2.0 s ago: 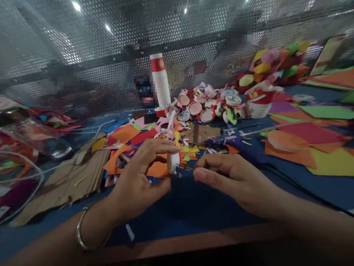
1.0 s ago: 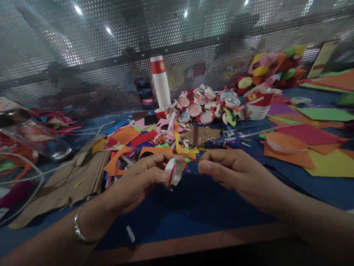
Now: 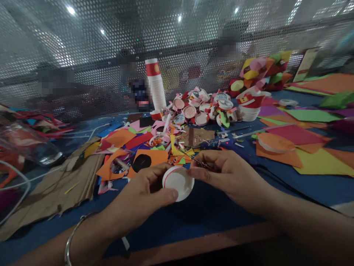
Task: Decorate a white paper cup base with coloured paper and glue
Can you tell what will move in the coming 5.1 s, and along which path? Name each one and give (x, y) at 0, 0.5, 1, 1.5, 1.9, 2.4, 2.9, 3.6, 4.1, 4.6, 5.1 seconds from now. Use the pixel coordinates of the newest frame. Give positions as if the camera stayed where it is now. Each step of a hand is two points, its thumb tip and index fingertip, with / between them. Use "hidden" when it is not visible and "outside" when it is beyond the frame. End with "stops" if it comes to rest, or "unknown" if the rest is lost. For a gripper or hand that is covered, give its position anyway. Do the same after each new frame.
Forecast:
white paper cup base: (178, 183) (176, 185) (168, 177) (172, 183) (173, 184) (173, 184) (176, 184) (178, 186) stops
small thread snips: (198, 162) (196, 159) (186, 167) (187, 172) (189, 173) (192, 160) (198, 162) (210, 178) stops
left hand: (187, 191)/(187, 177) (187, 191)/(181, 179) (180, 180)/(168, 175) (183, 186)/(168, 182) (183, 187)/(166, 182) (183, 188)/(173, 178) (179, 184)/(175, 171) (185, 210)/(176, 179) (164, 161)/(165, 163) (135, 146)/(139, 145) (132, 151)/(139, 142)
right hand: (182, 174)/(191, 175) (183, 172)/(193, 175) (186, 173)/(197, 184) (186, 180)/(199, 190) (186, 180)/(203, 191) (191, 164)/(206, 180) (192, 165)/(204, 174) (204, 178)/(213, 179) (204, 177)/(211, 174) (205, 176)/(210, 174) (206, 174)/(210, 173)

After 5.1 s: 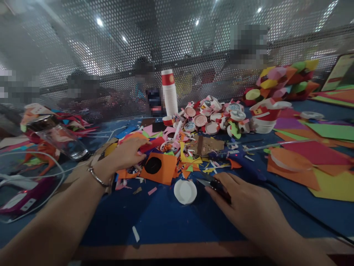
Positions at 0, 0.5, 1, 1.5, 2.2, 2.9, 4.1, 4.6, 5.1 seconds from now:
small thread snips: (216, 188) (215, 186) (219, 181) (220, 165) (218, 168) (216, 174) (214, 178) stops
dark blue paper sheet: hidden (143, 134) (160, 136) (187, 156) (198, 185) (179, 169) (187, 178) (186, 186) (187, 191)
left hand: (145, 154)/(152, 145) (137, 132)/(139, 132) (138, 140)/(146, 143) (172, 159)/(165, 146) (190, 178)/(190, 170) (173, 159)/(171, 159) (180, 166)/(183, 168) (179, 166)/(172, 176) (180, 170)/(169, 181)
right hand: (212, 183)/(217, 183) (209, 184)/(215, 180) (211, 180)/(216, 177) (224, 171)/(220, 171) (217, 173)/(217, 181) (215, 176)/(215, 186) (213, 180)/(220, 196) (213, 182)/(220, 198) (213, 182)/(224, 199)

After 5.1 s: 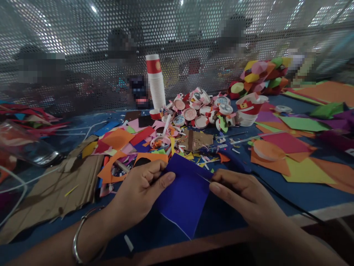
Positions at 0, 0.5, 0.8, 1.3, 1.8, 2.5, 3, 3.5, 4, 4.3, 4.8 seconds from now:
small thread snips: (209, 180) (207, 180) (208, 179) (209, 183) (209, 187) (207, 187) stops
dark blue paper sheet: (183, 194) (182, 196) (179, 197) (178, 196) (186, 206) (195, 216) (195, 222) (199, 227) (196, 227) (196, 228) (201, 233)
left hand: (174, 172)/(162, 185) (176, 172)/(163, 185) (180, 174)/(179, 179) (179, 177)/(179, 182) (182, 180)/(177, 195) (191, 189)/(187, 202) (190, 185)/(180, 205) (195, 187)/(185, 206) (192, 182)/(186, 201) (193, 186)/(187, 203) (199, 192)/(197, 210)
right hand: (208, 182)/(218, 197) (207, 182)/(221, 199) (205, 183)/(223, 198) (207, 186)/(211, 198) (206, 189)/(209, 200) (204, 188)/(207, 199) (202, 189)/(205, 198) (202, 191)/(209, 202) (203, 190)/(207, 199) stops

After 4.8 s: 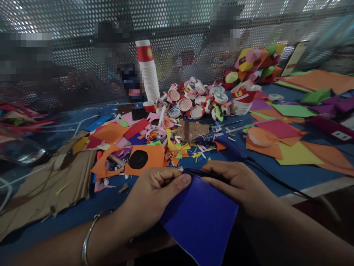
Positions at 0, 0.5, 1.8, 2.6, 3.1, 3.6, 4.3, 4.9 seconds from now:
small thread snips: (202, 174) (204, 170) (198, 174) (211, 161) (218, 165) (209, 166) (204, 171) (204, 170)
dark blue paper sheet: (200, 217) (130, 156) hidden (119, 153) stops
narrow dark blue paper strip: (204, 174) (197, 165) (202, 171) (179, 150) (190, 171) (179, 166) (183, 172) (184, 172)
left hand: (196, 179)/(195, 196) (136, 136)/(132, 141) (154, 144)/(151, 144) (169, 154)/(162, 149) (191, 175)/(191, 174) (185, 163)/(181, 175) (189, 168)/(187, 180) (189, 170)/(185, 176)
right hand: (198, 178)/(202, 186) (199, 171)/(205, 180) (196, 176)/(200, 175) (206, 166)/(209, 168) (208, 167)/(212, 174) (206, 171)/(211, 180) (204, 174)/(215, 187) (204, 173)/(214, 188)

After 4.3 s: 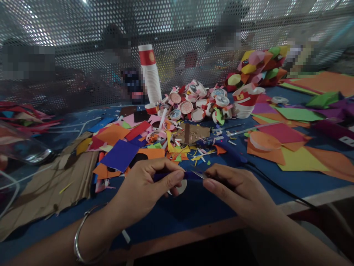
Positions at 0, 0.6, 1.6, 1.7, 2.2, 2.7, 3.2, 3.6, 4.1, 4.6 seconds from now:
narrow dark blue paper strip: (180, 176) (181, 176) (192, 182) (194, 182) (195, 190) (192, 198) (185, 176) (187, 180) (187, 180) (183, 174)
left hand: (187, 172)/(184, 184) (186, 175)/(182, 180) (199, 183)/(189, 184) (201, 185)/(192, 187) (208, 190)/(200, 195) (201, 191)/(193, 195) (188, 179)/(178, 183) (189, 181)/(180, 185) (188, 181)/(181, 185) (185, 173)/(177, 180)

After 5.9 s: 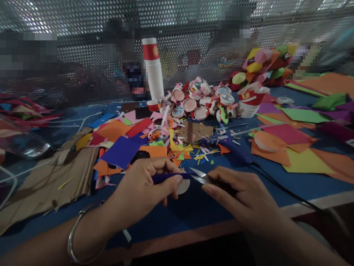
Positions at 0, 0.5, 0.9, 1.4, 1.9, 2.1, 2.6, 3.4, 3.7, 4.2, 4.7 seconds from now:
small thread snips: (205, 178) (207, 178) (212, 182) (215, 180) (201, 186) (200, 187) (200, 189) (204, 185) (206, 184) (205, 182) (213, 169)
narrow dark blue paper strip: (173, 177) (179, 182) (178, 185) (183, 172) (175, 173) (176, 175) (177, 176) (177, 173) (180, 175) (182, 179) (185, 174)
left hand: (184, 177)/(182, 182) (183, 180)/(185, 190) (197, 191)/(197, 195) (190, 173)/(186, 175) (177, 178)/(180, 179) (178, 180)/(182, 182) (182, 181)/(185, 184) (185, 175)/(179, 177) (186, 175)/(178, 179) (187, 177)/(180, 181) (184, 172)/(178, 173)
right hand: (203, 184)/(215, 194) (203, 183)/(213, 190) (201, 186)/(215, 194) (204, 186)/(218, 193) (199, 191)/(209, 200) (198, 194)/(208, 200) (197, 195)/(209, 203) (200, 189)/(213, 201) (201, 188)/(213, 200) (203, 184)/(215, 199) (210, 171)/(218, 186)

